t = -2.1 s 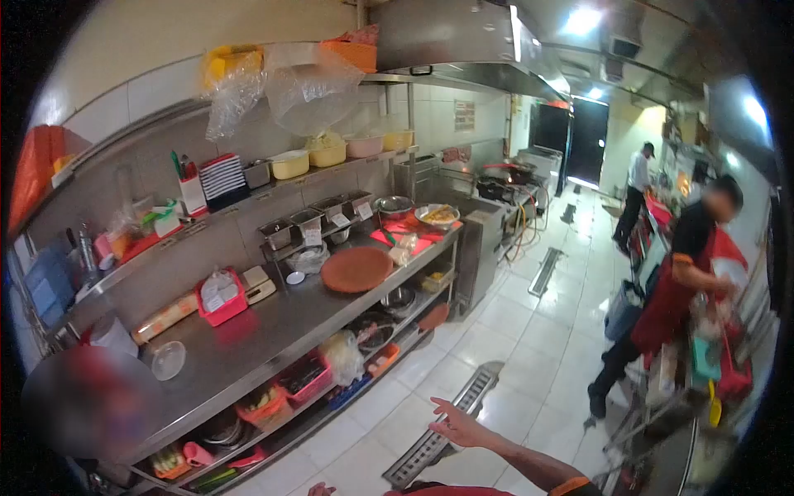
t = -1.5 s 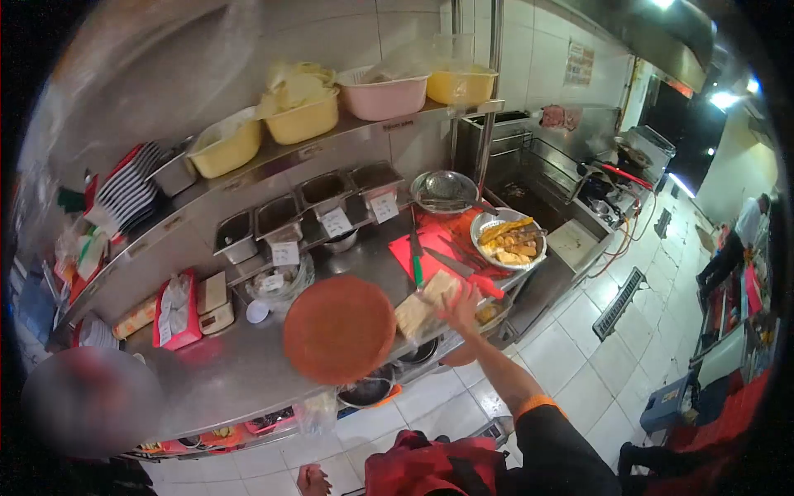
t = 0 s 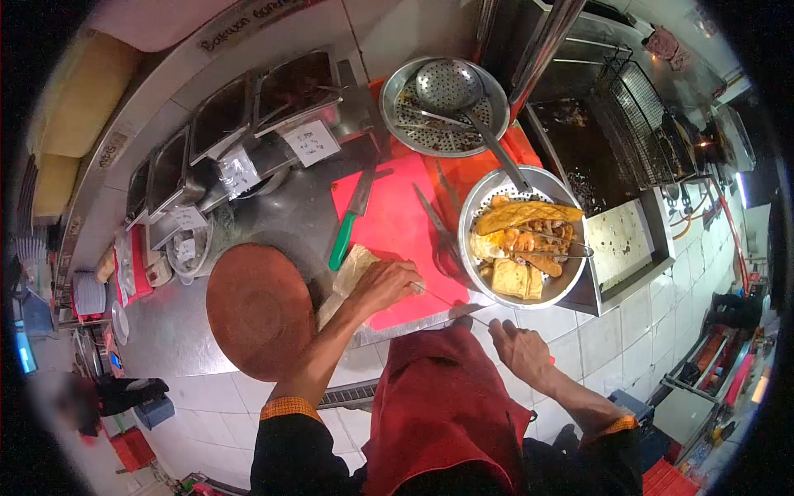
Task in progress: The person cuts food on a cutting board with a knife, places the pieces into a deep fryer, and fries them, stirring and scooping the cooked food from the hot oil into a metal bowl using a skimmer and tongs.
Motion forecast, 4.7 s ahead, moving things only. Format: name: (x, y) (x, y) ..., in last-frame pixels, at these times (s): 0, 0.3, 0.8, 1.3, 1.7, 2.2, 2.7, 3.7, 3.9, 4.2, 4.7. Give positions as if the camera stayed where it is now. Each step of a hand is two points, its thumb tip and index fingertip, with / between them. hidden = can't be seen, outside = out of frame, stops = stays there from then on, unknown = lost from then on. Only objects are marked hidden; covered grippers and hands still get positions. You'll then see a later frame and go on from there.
red-handled knife: (478, 315) (473, 318) (492, 331) (472, 327) (469, 328) (466, 332) (465, 326) (431, 279) stops
left hand: (412, 293)/(418, 282) (411, 294)/(419, 284) (420, 293)/(418, 276) (421, 295)/(417, 281) (415, 295)/(409, 281) (418, 296)/(412, 287) (406, 290)/(401, 276) (403, 280)/(394, 264) (417, 285)/(406, 268) stops
right hand: (496, 339)/(499, 330) (492, 335)/(493, 321) (506, 350)/(508, 338) (493, 349)/(491, 332) (486, 347)/(490, 342) (485, 352)/(485, 342) (481, 343)/(480, 331) (466, 258)/(477, 253) (448, 250)/(463, 244) (466, 266)/(475, 261) (581, 357)/(583, 355)

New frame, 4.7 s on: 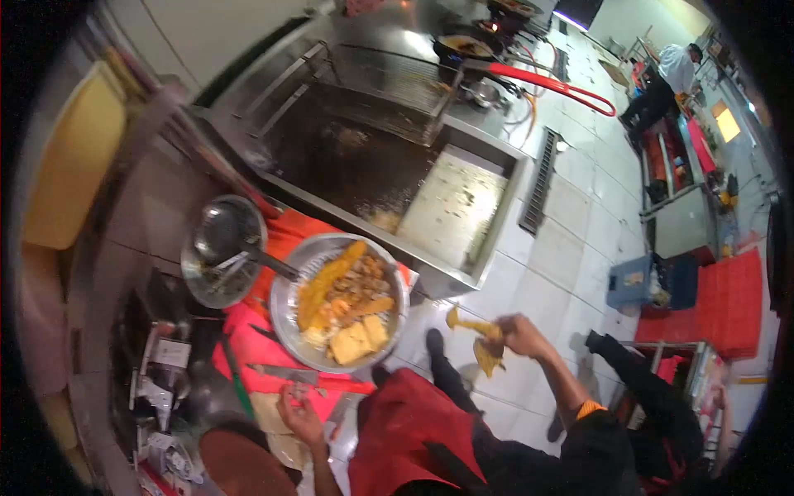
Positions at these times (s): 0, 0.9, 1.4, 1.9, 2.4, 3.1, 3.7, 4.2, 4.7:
red-handled knife: (313, 378) (313, 378) (311, 375) (336, 387) (374, 405) (360, 400) (361, 401) (361, 409) (359, 408)
brown meatball: (298, 392) (290, 397) (285, 403) (292, 404) (302, 419) (307, 414) (307, 416) (302, 416) (301, 414)
left hand: (304, 397)/(286, 387) (305, 414)/(287, 409) (299, 419)/(281, 407) (303, 421)/(295, 409) (309, 423)/(302, 418) (314, 421)/(311, 415) (311, 421)/(307, 416) (309, 422)/(298, 418) (310, 422)/(300, 418)
right hand: (484, 340)/(488, 334) (354, 202)/(352, 190) (335, 398)/(315, 385) (343, 405)/(330, 386) (393, 409)/(354, 411) (381, 396)/(344, 406) (383, 396)/(344, 405) (398, 411)/(359, 409) (388, 407)/(350, 407)

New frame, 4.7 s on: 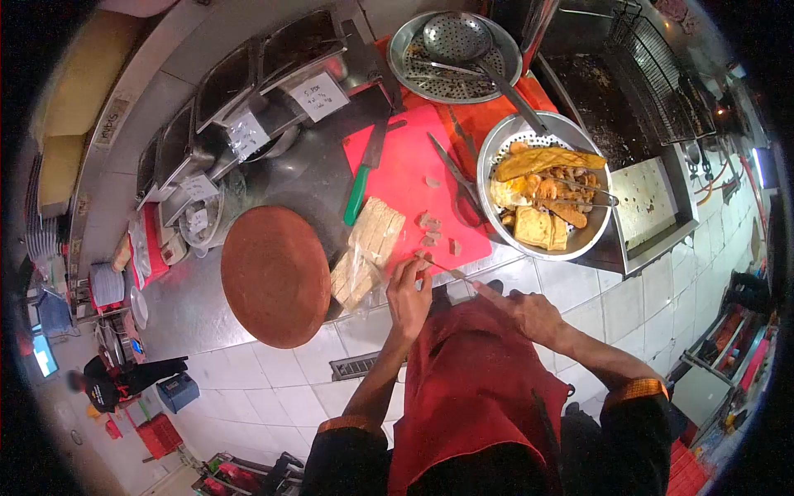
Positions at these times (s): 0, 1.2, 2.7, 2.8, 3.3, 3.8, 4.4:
red-handled knife: (484, 291) (491, 294) (497, 262) (495, 256) (446, 180) (450, 174) (450, 174)
brown meatball: (423, 255) (419, 256) (445, 243) (449, 241) (436, 234) (435, 228) (429, 238)
left hand: (423, 270)/(420, 259) (421, 267)/(413, 255) (441, 209)/(446, 192) (451, 224)/(457, 205) (451, 234)/(452, 210) (443, 227)/(444, 208) (426, 252)/(420, 192)
right hand: (512, 311)/(487, 284) (521, 313)/(494, 289) (506, 310)/(524, 278) (500, 301)/(520, 267) (457, 212)/(455, 180) (456, 202)/(455, 173) (447, 223)/(450, 209)

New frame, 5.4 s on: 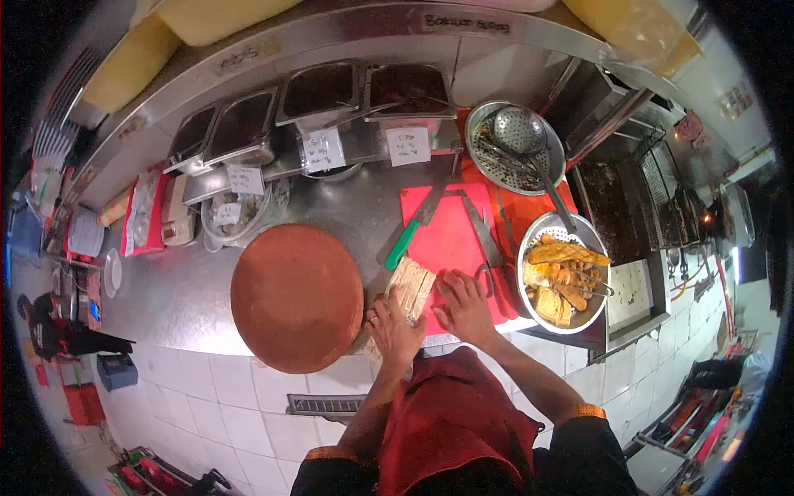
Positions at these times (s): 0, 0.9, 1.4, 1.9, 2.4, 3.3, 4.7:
brown meatball: (444, 310) (456, 304) (463, 292) (473, 307) (462, 294) hidden hidden
left hand: (420, 317)/(392, 288) (444, 300)/(445, 285) (494, 336)/(462, 304) (468, 300)/(459, 278) (460, 289)/(457, 274) (609, 240)/(599, 227) (521, 321)/(517, 311)
right hand: (440, 309)/(443, 281) (461, 309)/(463, 293) (479, 276)/(469, 282) (483, 313)/(484, 295) (467, 292)/(464, 276) (604, 261)/(597, 246) (637, 274)/(634, 277)

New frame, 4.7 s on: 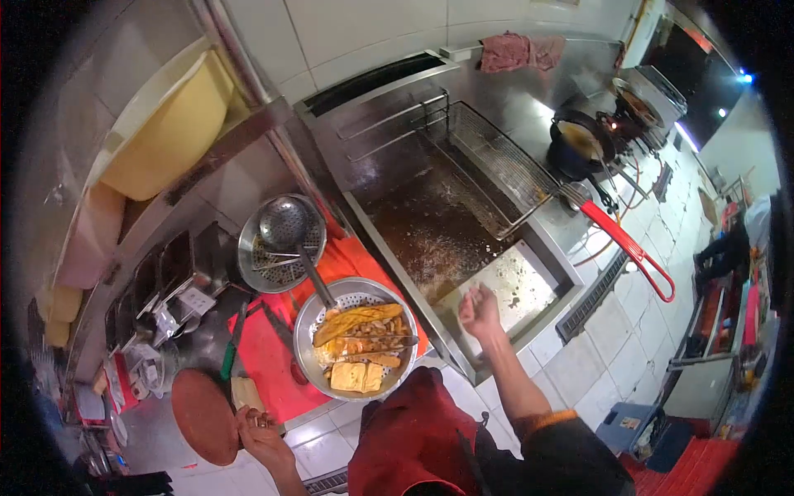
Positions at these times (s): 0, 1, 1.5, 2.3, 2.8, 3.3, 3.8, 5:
plastic bag of sliced tempeh: (248, 399) (258, 418) (242, 424) (238, 337) (248, 327) stops
left hand: (239, 419)/(245, 411) (281, 438)/(243, 428) (237, 449)/(232, 431) (263, 392)/(256, 378) (168, 462)/(172, 435) outside outside unknown
right hand: (481, 283)/(473, 290) (247, 415)/(217, 409) (246, 439)/(230, 416) (245, 355)/(219, 326) (216, 472)/(181, 457) (80, 261)/(62, 214) (104, 200)/(96, 161) unknown

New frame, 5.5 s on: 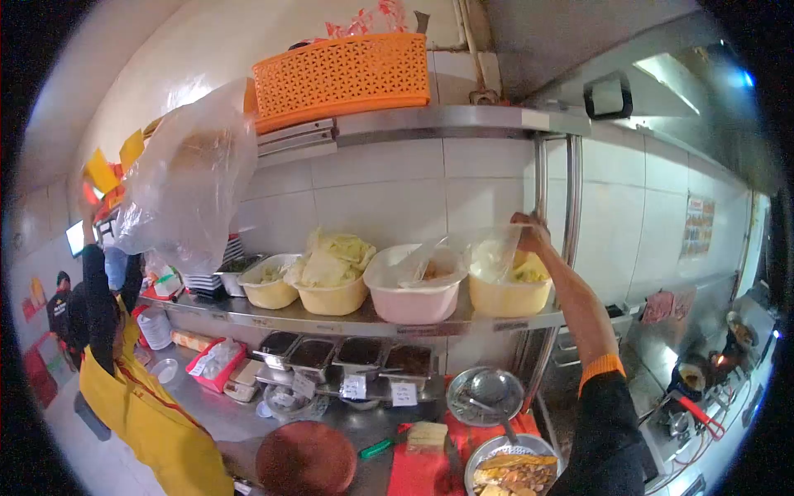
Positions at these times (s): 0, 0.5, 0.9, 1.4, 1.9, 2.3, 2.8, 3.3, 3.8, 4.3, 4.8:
red-handled knife: (454, 464) (454, 464) (454, 464) (455, 466) (452, 481) outside outside outside outside stops
pale yellow tofu block: hidden hidden (405, 474) (414, 472) (403, 483) (414, 489) (417, 490) (417, 487) (408, 490) outside outside

